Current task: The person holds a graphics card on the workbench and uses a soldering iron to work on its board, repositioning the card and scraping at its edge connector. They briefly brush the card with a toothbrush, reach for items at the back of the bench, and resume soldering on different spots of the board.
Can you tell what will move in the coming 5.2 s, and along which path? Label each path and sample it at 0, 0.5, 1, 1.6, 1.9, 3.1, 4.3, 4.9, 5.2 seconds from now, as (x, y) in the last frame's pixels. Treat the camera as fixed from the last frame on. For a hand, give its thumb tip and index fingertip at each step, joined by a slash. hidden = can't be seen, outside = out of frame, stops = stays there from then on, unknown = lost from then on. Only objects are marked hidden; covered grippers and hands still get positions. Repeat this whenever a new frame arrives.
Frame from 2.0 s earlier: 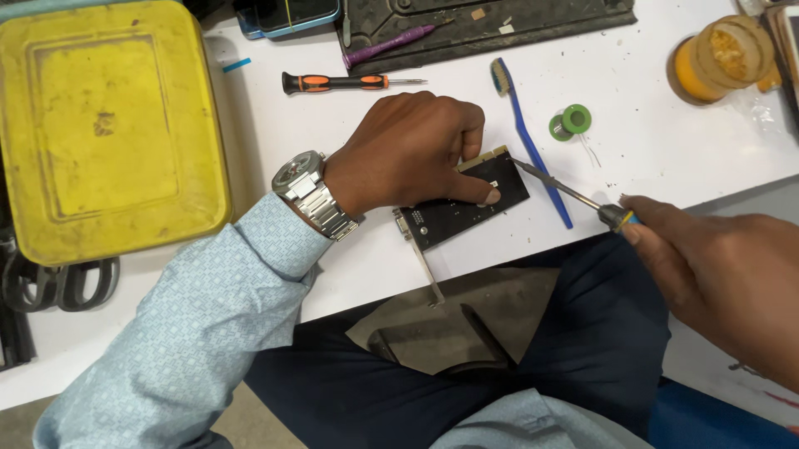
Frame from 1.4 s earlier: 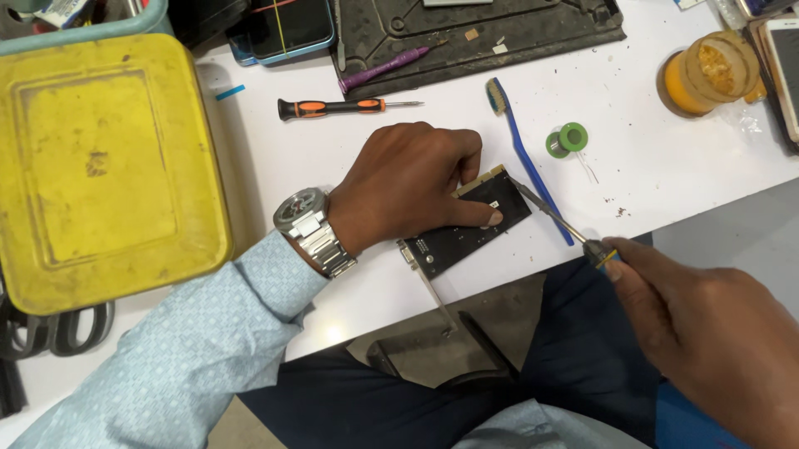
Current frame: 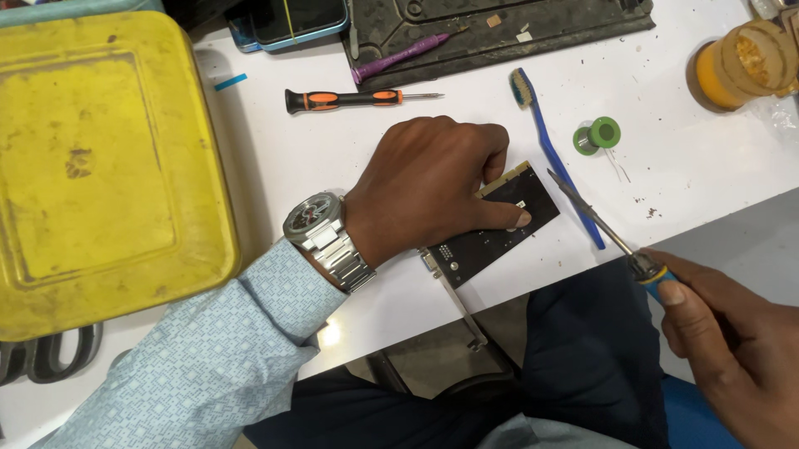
blue and yellow soldering iron: (644, 267) (629, 259) (643, 247) (642, 248) (641, 247) (645, 245) (682, 230) (653, 241) (652, 241)
right hand: (676, 291)/(655, 262) (648, 272)/(647, 250) (650, 263)/(661, 239) (646, 266)/(661, 235) (648, 270)/(663, 237) (648, 269)/(664, 229) (696, 248)/(687, 221) (668, 265)/(670, 232) (663, 265)/(668, 233)

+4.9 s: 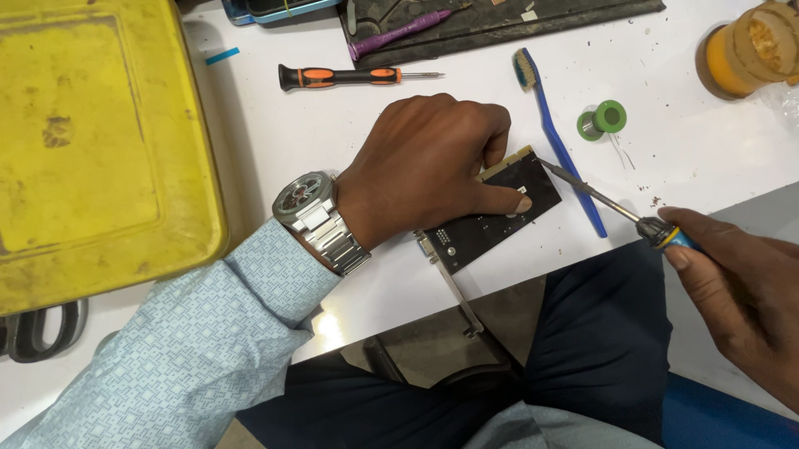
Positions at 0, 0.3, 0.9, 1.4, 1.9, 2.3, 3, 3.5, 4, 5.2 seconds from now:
blue and yellow soldering iron: (655, 231) (655, 231) (658, 231) (657, 230) (683, 220) (654, 232) (661, 230) (653, 234) (646, 239) (654, 235)
right hand: (670, 255)/(674, 222) (665, 255)/(672, 223) (661, 247)/(666, 221) (661, 249)/(670, 222) (696, 235)/(672, 233) (677, 249)/(663, 238) (668, 247)/(670, 228) (673, 251)/(657, 235) (658, 253)/(656, 240) (668, 258)/(665, 248)

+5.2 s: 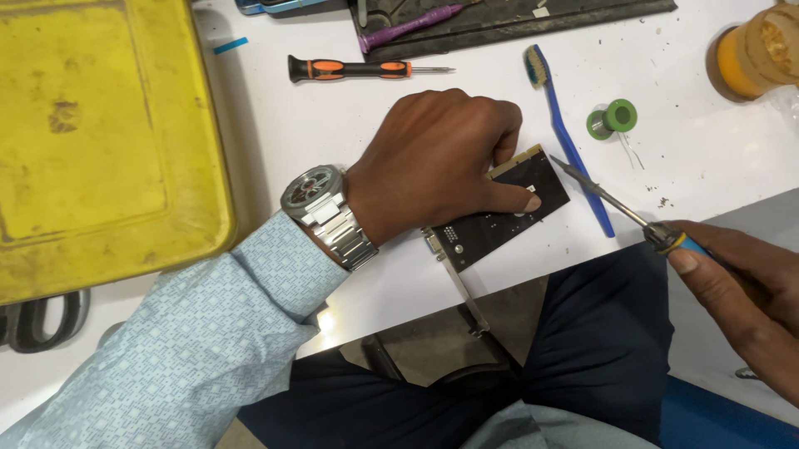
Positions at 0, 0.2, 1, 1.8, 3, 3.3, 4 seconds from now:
right hand: (675, 259)/(671, 249) (676, 260)/(668, 248) (669, 258)/(674, 240) (664, 255)/(679, 223) (660, 262)/(674, 217) (661, 254)/(673, 204) (668, 274)/(677, 219)

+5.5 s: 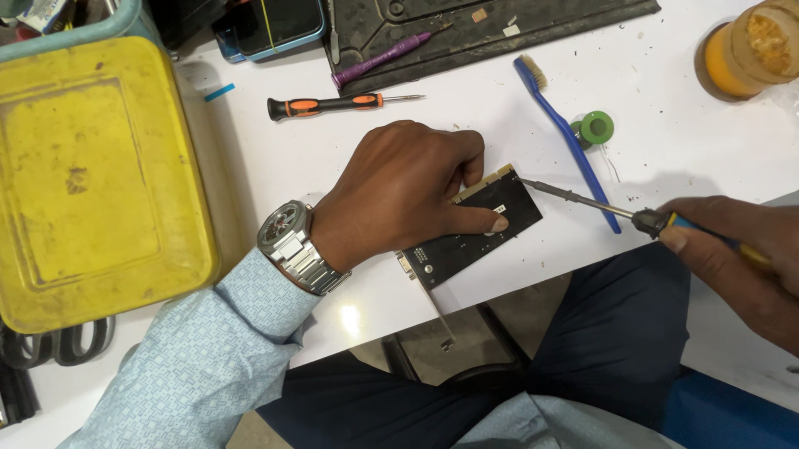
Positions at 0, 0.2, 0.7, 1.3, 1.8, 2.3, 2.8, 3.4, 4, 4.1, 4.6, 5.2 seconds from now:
blue and yellow soldering iron: (650, 222) (648, 226) (640, 237) (631, 240) (636, 265) (661, 265) (621, 288) (575, 288) (610, 280) (618, 270) (622, 216) (635, 241)
left hand: (498, 233)/(459, 190) (497, 232)/(459, 190) (497, 232)/(459, 190) (494, 231)/(458, 189) (521, 163)/(477, 133) (602, 393)/(571, 383) (659, 366)/(622, 297) (607, 317)/(623, 302) (665, 329)/(662, 283) (675, 357)/(650, 299) (534, 416)/(401, 334) (452, 220)/(409, 156)
right hand: (662, 244)/(663, 221) (674, 243)/(668, 239) (660, 258)/(661, 247) (650, 250)/(645, 268) (676, 254)/(613, 290) (706, 245)/(626, 284) (667, 296)/(617, 315) (607, 304)/(556, 296) (622, 304)/(589, 278) (622, 289)/(600, 268) (640, 243)/(632, 216) (653, 270)/(644, 242)

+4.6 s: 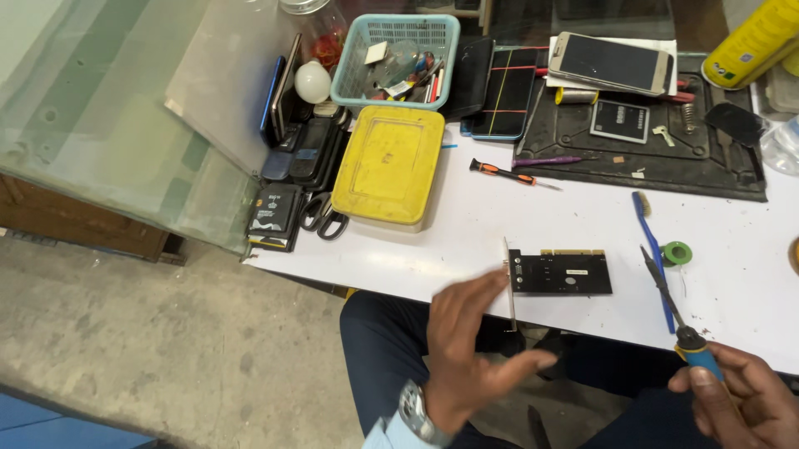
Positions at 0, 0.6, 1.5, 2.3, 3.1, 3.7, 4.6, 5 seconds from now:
blue and yellow soldering iron: (690, 340) (686, 348) (677, 360) (670, 364) (663, 366) (661, 370) (669, 375) (671, 379)
gold smartphone on white paper: (609, 62) (609, 62) (654, 40) (649, 58) (662, 30) (666, 51) stops
left hand: (554, 363)/(500, 282) (552, 239)/(544, 201) (642, 47)/(642, 31) (634, 72)/(655, 34) (649, 40)/(653, 19) (649, 63)/(637, 68) (663, 68)/(646, 60) (662, 62)/(654, 53)
right hand: (699, 367)/(701, 346) (692, 373)/(696, 356) (689, 387)/(686, 373) (686, 393)/(684, 373) (677, 394)/(679, 374) (675, 398)/(675, 379) (683, 404)/(683, 382) (683, 407)/(682, 385)

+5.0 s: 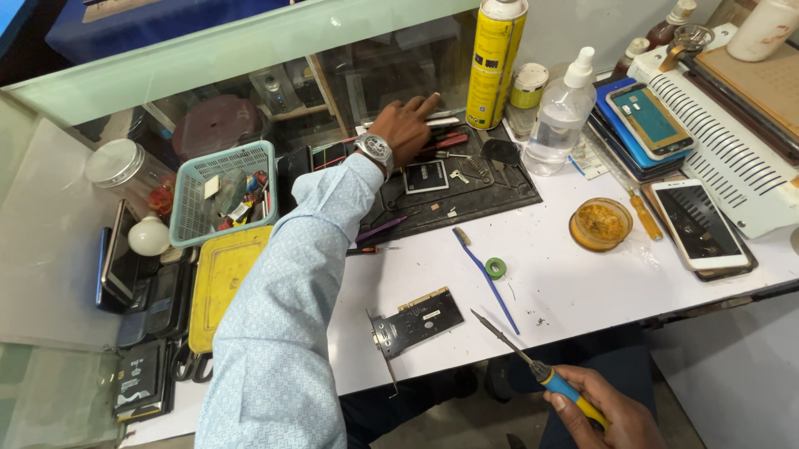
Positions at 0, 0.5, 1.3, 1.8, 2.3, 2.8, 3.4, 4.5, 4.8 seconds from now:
blue and yellow soldering iron: (541, 370) (538, 372) (529, 385) (537, 360) (509, 332) (507, 333) (503, 340) (501, 344) (502, 327)
gold smartphone on white paper: (437, 120) (436, 118) (410, 129) stops
left hand: (421, 134)/(415, 129) (426, 136)/(421, 132) (416, 171)/(423, 160) (355, 335)/(326, 298) (402, 351)/(366, 296) (402, 350)/(380, 294) (403, 349)/(383, 297) (411, 363)/(391, 316) (410, 360)/(391, 314)
right hand: (554, 391)/(552, 371) (553, 395)/(552, 373) (543, 414)/(541, 380) (545, 384)/(554, 360) (519, 358)/(516, 321) (518, 359)/(517, 328) (524, 377)/(511, 337) (525, 376)/(512, 339) (521, 356)/(510, 318)

